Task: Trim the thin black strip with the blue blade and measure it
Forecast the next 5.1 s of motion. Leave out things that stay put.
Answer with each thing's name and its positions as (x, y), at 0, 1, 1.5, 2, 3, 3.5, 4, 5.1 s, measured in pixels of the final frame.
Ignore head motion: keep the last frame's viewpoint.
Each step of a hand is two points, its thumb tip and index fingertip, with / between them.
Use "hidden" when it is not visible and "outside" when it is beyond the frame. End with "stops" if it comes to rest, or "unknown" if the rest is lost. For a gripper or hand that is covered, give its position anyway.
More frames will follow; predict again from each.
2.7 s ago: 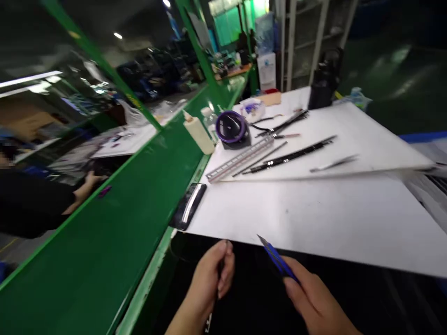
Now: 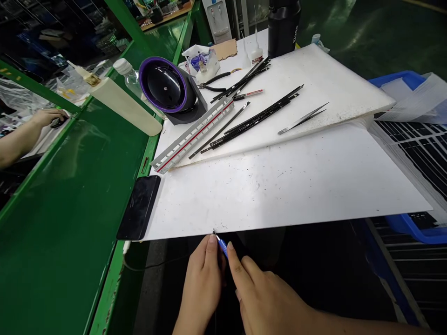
blue utility knife: (223, 247) (255, 237) (245, 237) (242, 239) (238, 248) (237, 248) stops
thin black strip: (219, 261) (205, 259) (206, 247) (211, 239) stops
left hand: (216, 234)/(220, 258) (205, 237)/(215, 243) (208, 240)/(213, 263) (211, 233)/(214, 258) (213, 235)/(208, 262) stops
right hand: (245, 290)/(224, 246) (260, 258)/(241, 229) (266, 248)/(239, 231) (261, 240)/(233, 225) (264, 243)/(232, 226) (262, 244)/(233, 225) (257, 246)/(235, 230) (259, 247)/(237, 228)

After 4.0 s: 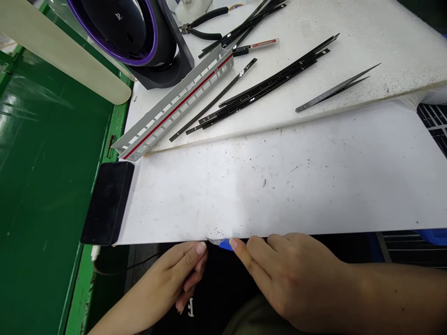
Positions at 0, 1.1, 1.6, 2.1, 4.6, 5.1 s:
blue utility knife: (228, 245) (231, 244) (231, 244) (231, 244) (308, 181) (308, 181)

